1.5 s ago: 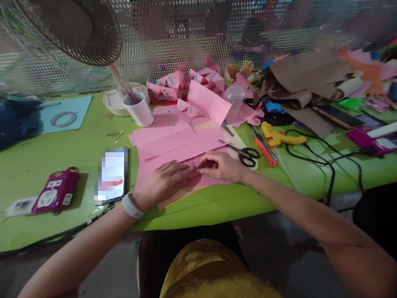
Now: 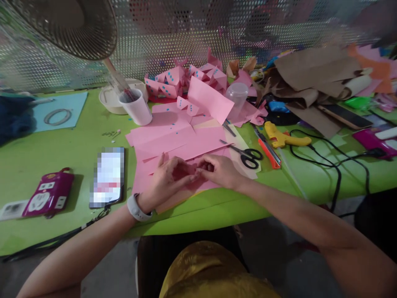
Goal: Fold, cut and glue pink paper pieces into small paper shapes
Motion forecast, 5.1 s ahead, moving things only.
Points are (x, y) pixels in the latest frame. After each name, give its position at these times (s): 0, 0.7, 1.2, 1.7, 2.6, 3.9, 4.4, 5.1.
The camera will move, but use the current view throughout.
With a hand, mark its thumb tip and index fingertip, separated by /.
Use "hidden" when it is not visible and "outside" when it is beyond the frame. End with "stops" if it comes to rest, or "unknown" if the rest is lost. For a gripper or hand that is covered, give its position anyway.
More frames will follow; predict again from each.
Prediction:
left hand: (194, 175)/(188, 170) (193, 177)/(190, 170) (191, 172)/(191, 167) (189, 173)/(194, 170) (188, 173)/(195, 167) (188, 174)/(198, 169) (189, 176)/(198, 171) (192, 196)/(199, 177)

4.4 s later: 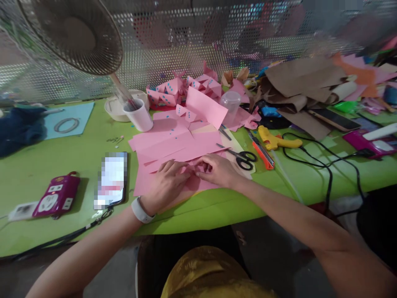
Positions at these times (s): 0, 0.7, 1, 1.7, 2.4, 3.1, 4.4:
folded pink paper piece: (193, 170) (192, 170) (192, 170) (191, 173) (185, 174) (191, 160) (181, 150)
left hand: (187, 178)/(195, 173) (190, 196)/(196, 178) (187, 200)/(195, 177) (199, 178)/(190, 186) (184, 182)/(175, 190) (184, 163)/(183, 156) (183, 150)/(182, 157)
right hand: (197, 173)/(196, 165) (197, 173)/(195, 168) (198, 173)/(196, 171) (199, 175)/(197, 174) (199, 175)/(198, 173) (202, 158)/(200, 152) (197, 140)/(198, 136)

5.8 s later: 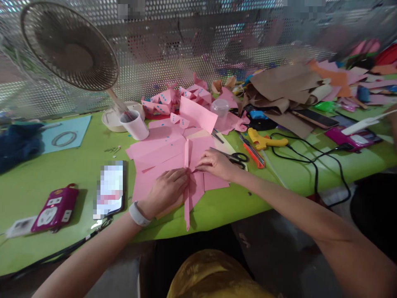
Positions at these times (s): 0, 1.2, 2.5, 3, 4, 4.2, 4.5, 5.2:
left hand: (186, 183)/(191, 177) (193, 184)/(196, 172) (194, 185)/(198, 170) (195, 185)/(197, 171) (200, 171)/(187, 175) (201, 172)/(187, 175) (197, 172)/(184, 175) (196, 175)/(183, 178)
right hand: (196, 169)/(196, 168) (198, 163)/(200, 163) (198, 167)/(208, 169) stops

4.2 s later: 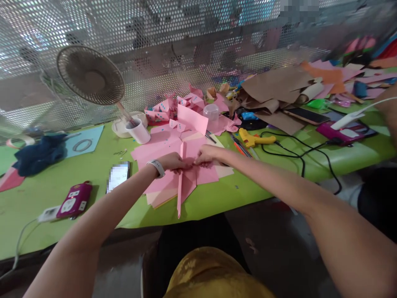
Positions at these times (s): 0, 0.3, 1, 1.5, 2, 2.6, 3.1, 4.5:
left hand: (193, 169)/(181, 172) (190, 169)/(178, 171) (189, 171)/(178, 174) (183, 172)/(178, 176) (185, 166)/(180, 174) (184, 181)/(185, 176) (185, 181)/(186, 172) (190, 183)/(189, 172)
right hand: (192, 166)/(199, 165) (192, 167)/(200, 165) (193, 167)/(200, 166) (191, 167)/(199, 165) (187, 168)/(198, 168) (193, 168)/(194, 168) (197, 171)/(194, 173) (199, 173)/(194, 168)

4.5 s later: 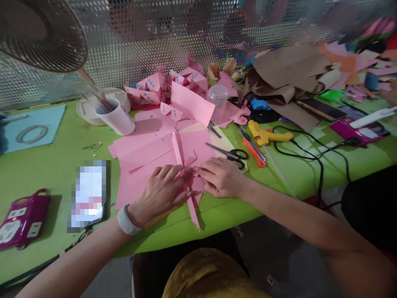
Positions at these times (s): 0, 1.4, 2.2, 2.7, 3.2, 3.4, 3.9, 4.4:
left hand: (192, 194)/(189, 177) (193, 194)/(188, 177) (192, 192)/(192, 173) (192, 194)/(191, 174) (196, 173)/(178, 177) (192, 177)/(178, 177) (188, 177)/(178, 179) (184, 177)/(178, 180)
right hand: (204, 179)/(197, 172) (197, 165)/(201, 170) (198, 175)/(210, 181) (193, 178)/(206, 182) (192, 179)/(207, 184) (190, 182)/(205, 183) (191, 182)/(205, 182) (201, 176)/(206, 181)

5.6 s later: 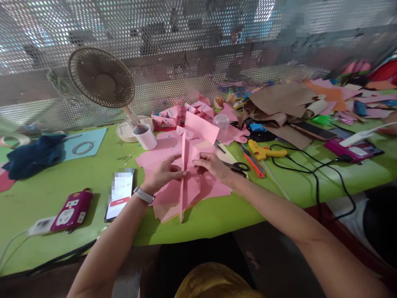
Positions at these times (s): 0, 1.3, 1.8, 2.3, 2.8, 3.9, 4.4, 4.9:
folded pink paper piece: (185, 170) (176, 156) (177, 157) (184, 163) (180, 166) (181, 170) (182, 163) (180, 162)
left hand: (188, 173)/(186, 164) (182, 162)/(182, 161) (182, 162)/(185, 163) (186, 164)/(185, 168) (183, 162)/(180, 168) (183, 163)/(182, 168) (184, 167)/(184, 164) (182, 164)/(184, 162)
right hand: (192, 163)/(197, 167) (186, 166)/(185, 165) (187, 167)/(187, 165) (192, 158)/(196, 155) (194, 162)/(191, 157) (192, 190)/(180, 189) (193, 183)/(180, 182) (189, 182)/(185, 180)

